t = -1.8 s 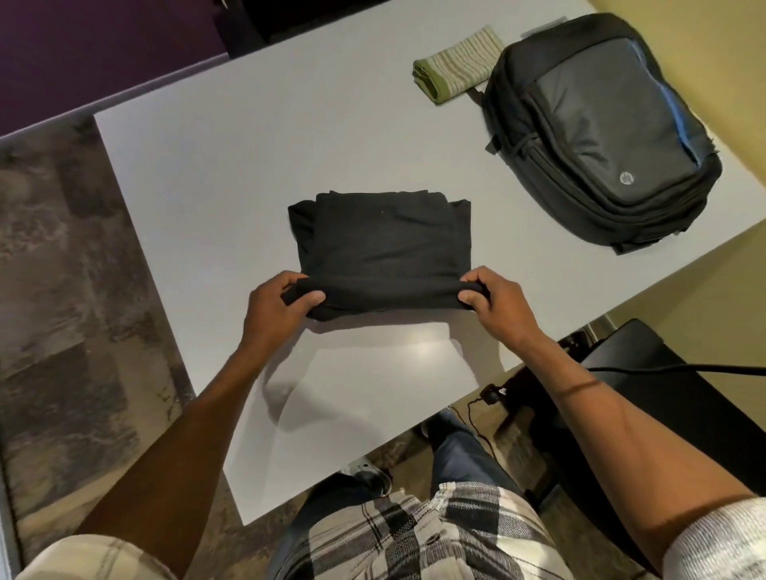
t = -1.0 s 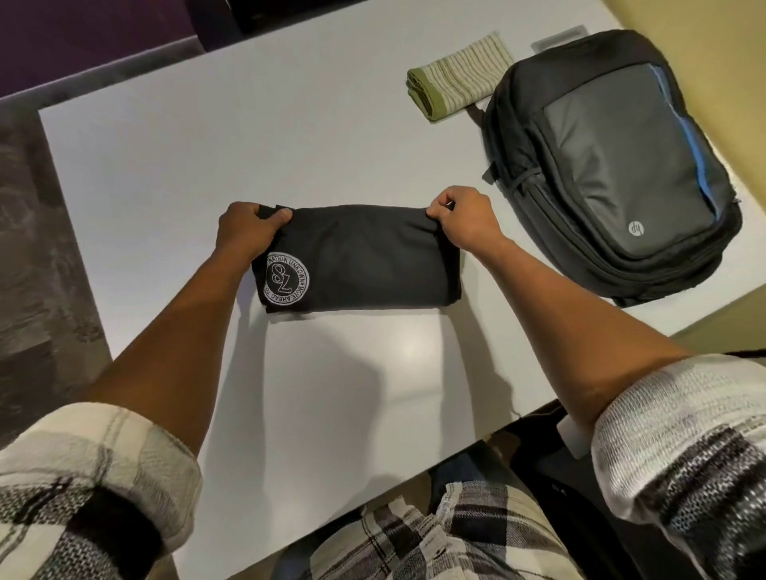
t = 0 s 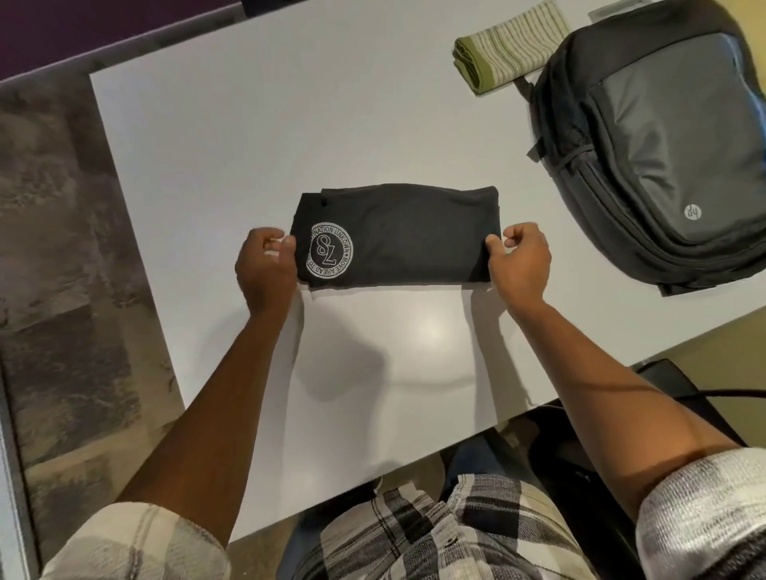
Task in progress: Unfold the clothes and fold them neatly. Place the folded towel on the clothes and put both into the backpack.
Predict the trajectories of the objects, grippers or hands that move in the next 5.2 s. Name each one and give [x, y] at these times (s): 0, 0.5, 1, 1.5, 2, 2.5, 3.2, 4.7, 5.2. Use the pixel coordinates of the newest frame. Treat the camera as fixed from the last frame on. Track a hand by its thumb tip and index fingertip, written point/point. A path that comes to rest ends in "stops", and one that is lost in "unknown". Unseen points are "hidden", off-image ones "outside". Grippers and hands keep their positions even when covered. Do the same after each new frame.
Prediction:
green and white striped towel: [510, 47] [510, 47] [510, 47] [510, 47] [510, 47] [510, 47] [510, 47] [431, 105] [389, 152]
left hand: [291, 235]/[291, 238] [304, 201]/[309, 207] [289, 205]/[277, 188] [372, 239]/[341, 200] [395, 224]/[371, 187] [422, 196]/[398, 161] [422, 156]/[394, 127] [395, 123]/[396, 126] [340, 204]/[340, 179]
right hand: [495, 235]/[506, 236] [488, 204]/[494, 211] [497, 196]/[495, 183] [389, 232]/[405, 195] [435, 209]/[457, 182] [436, 183]/[446, 159] [440, 127]/[445, 110] [474, 114]/[458, 115] [446, 168]/[432, 158]

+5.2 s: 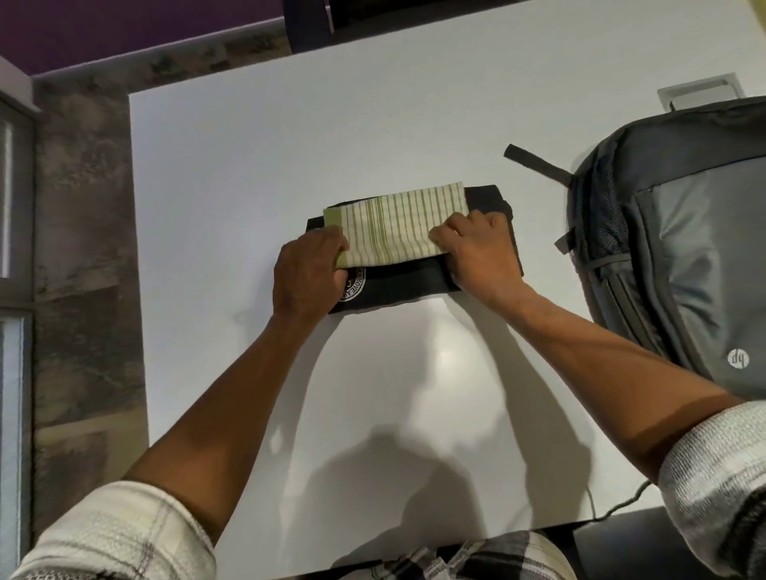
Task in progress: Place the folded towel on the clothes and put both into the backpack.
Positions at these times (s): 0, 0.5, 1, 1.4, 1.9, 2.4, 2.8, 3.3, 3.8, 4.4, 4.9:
green and white striped towel: [397, 225] [399, 241] [411, 249] stops
black and gray backpack with blue stripe: [688, 245] [688, 245] [688, 245] [688, 245] [688, 245] [688, 245] [688, 245] [659, 247] [634, 230] stops
left hand: [334, 276]/[338, 250] [351, 291]/[350, 245] [473, 231]/[479, 131] unknown
right hand: [456, 252]/[443, 239] [458, 267]/[441, 240] [693, 193]/[698, 116] unknown

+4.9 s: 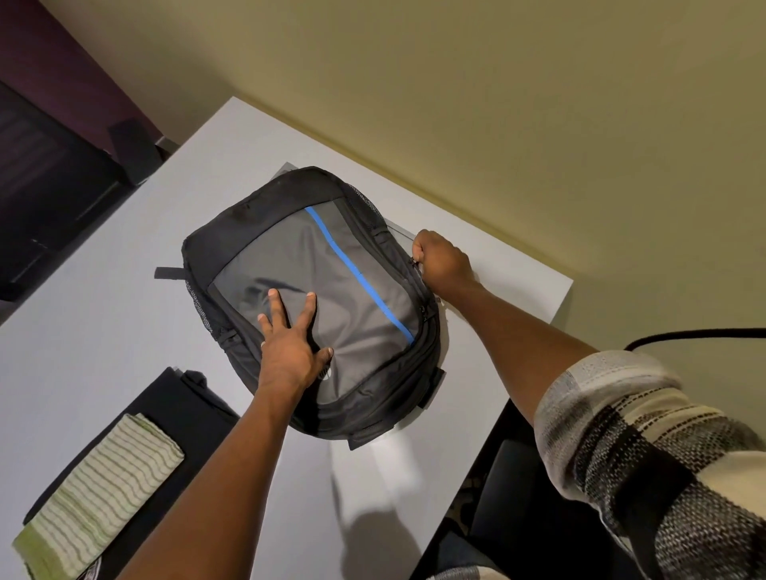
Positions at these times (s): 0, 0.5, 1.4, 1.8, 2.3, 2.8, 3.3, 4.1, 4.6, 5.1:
black and gray backpack with blue stripe: [314, 301] [311, 299] [312, 300] [311, 300] [309, 306] [308, 309] [310, 307] [316, 315] stops
left hand: [328, 350]/[312, 294] [329, 350]/[310, 295] [347, 345]/[311, 295] [347, 336]/[307, 296] [379, 389]/[381, 382] [424, 393]/[417, 403] [413, 383]/[411, 389] [314, 442]/[309, 452] [317, 454]/[325, 462] [302, 452]/[304, 465]
right hand: [440, 270]/[423, 260] [427, 273]/[420, 276] [459, 311]/[447, 312] [459, 342]/[454, 343] [441, 380]/[438, 391] [431, 379]/[423, 396] [421, 370]/[427, 387] [434, 367]/[432, 381] [342, 443]/[344, 427] [350, 437]/[346, 435]

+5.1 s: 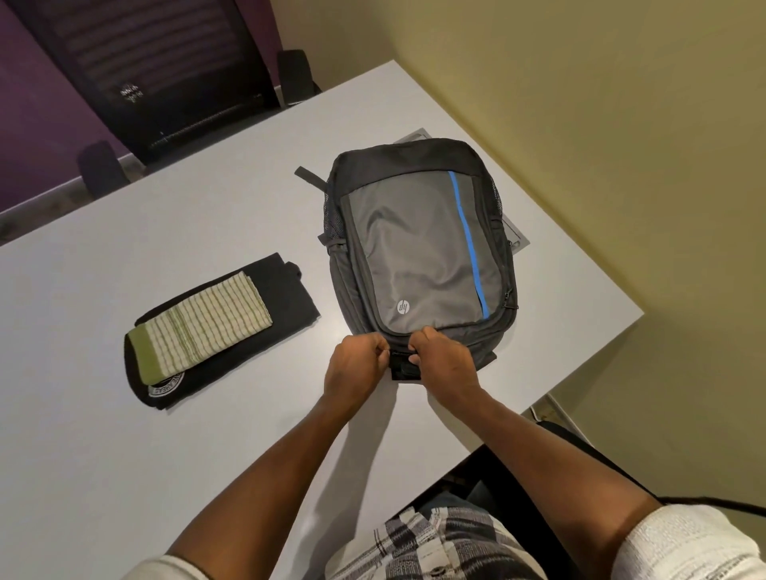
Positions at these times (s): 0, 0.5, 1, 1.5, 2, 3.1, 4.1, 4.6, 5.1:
black T-shirt with round white logo: [230, 355] [230, 355] [230, 355] [230, 355] [236, 355] [249, 372] [261, 426] [254, 421] [312, 430]
green and white striped towel: [199, 328] [199, 328] [199, 328] [199, 328] [199, 328] [226, 370] [235, 418] [237, 410] [306, 418]
left hand: [379, 351]/[379, 360] [333, 293]/[332, 308] [316, 266]/[321, 269] [256, 324]/[252, 305] [177, 362]/[138, 349] [199, 404]/[191, 401] [226, 445]/[192, 443] [195, 435]/[219, 444] [240, 435]/[256, 433]
right hand: [417, 358]/[416, 353] [432, 361]/[431, 359] [433, 363]/[433, 360] [372, 334]/[364, 325] [270, 331]/[288, 295] [286, 364]/[302, 338] [270, 437]/[262, 407] [214, 463]/[269, 410] [303, 463]/[328, 439]

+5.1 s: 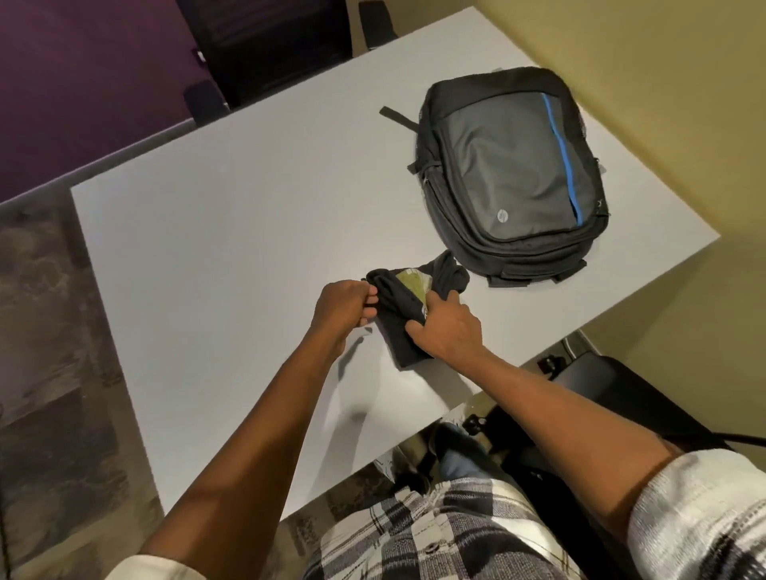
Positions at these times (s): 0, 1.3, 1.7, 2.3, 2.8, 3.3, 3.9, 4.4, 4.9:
black T-shirt with round white logo: [409, 311] [609, 279] [582, 251] [556, 229] [525, 181] [563, 182] [506, 212] [578, 165] [578, 165]
green and white striped towel: [415, 286] [653, 247] [619, 213] [582, 196] [554, 134] [545, 145] [515, 165] [525, 146] [525, 146]
black and gray backpack with blue stripe: [512, 173] [505, 163] [520, 146] [516, 163] [522, 163] [523, 158] [514, 155] stops
left hand: [363, 291]/[375, 293] [548, 228]/[543, 236] [582, 162]/[576, 171] [608, 1]/[605, 9] [606, 14]/[600, 24] [599, 9]/[594, 17] [568, 3]/[564, 14] [569, 34]/[565, 43] [565, 34]/[562, 43]
right hand: [411, 324]/[430, 311] [612, 295]/[636, 290] [590, 275]/[610, 268] [568, 237]/[583, 228] [533, 161]/[550, 162] [467, 193]/[491, 169] [510, 186]/[537, 166] [499, 190]/[514, 169] [459, 226]/[461, 197]

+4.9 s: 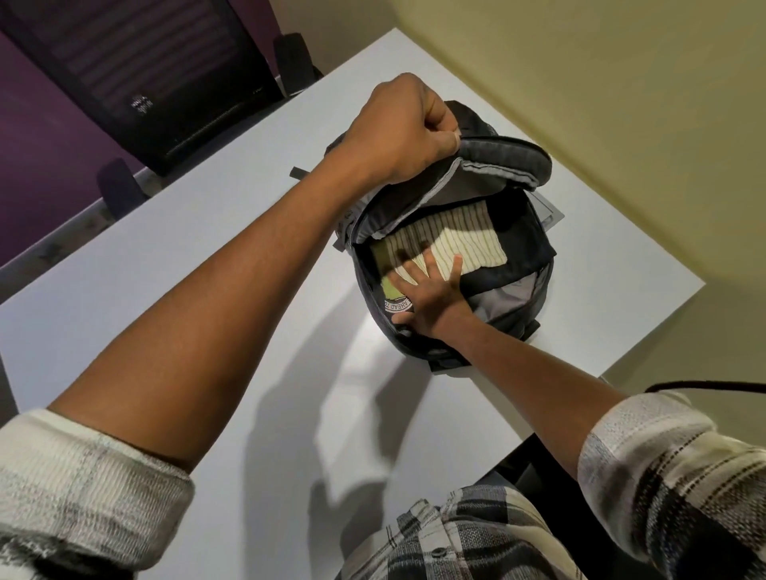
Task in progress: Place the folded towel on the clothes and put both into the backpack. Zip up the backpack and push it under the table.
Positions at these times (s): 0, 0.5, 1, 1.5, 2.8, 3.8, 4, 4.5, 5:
black and gray backpack with blue stripe: [445, 233] [436, 220] [433, 246] [431, 247] [420, 235] [431, 234] [430, 238] [427, 240] [427, 245]
left hand: [450, 141]/[451, 149] [459, 260]/[452, 269] [442, 341]/[445, 343] [448, 344]/[445, 347] [515, 213]/[519, 218] [534, 277]/[541, 274] [531, 288]/[538, 293] [524, 283]/[533, 295] [533, 301]/[544, 306]
right hand: [394, 320]/[395, 281] [454, 318]/[458, 316] [535, 304]/[542, 291] [555, 292]/[541, 284] [548, 237]/[540, 235] [565, 308]/[554, 305] [564, 310]/[553, 305] [553, 330]/[544, 326] [527, 356]/[520, 354]

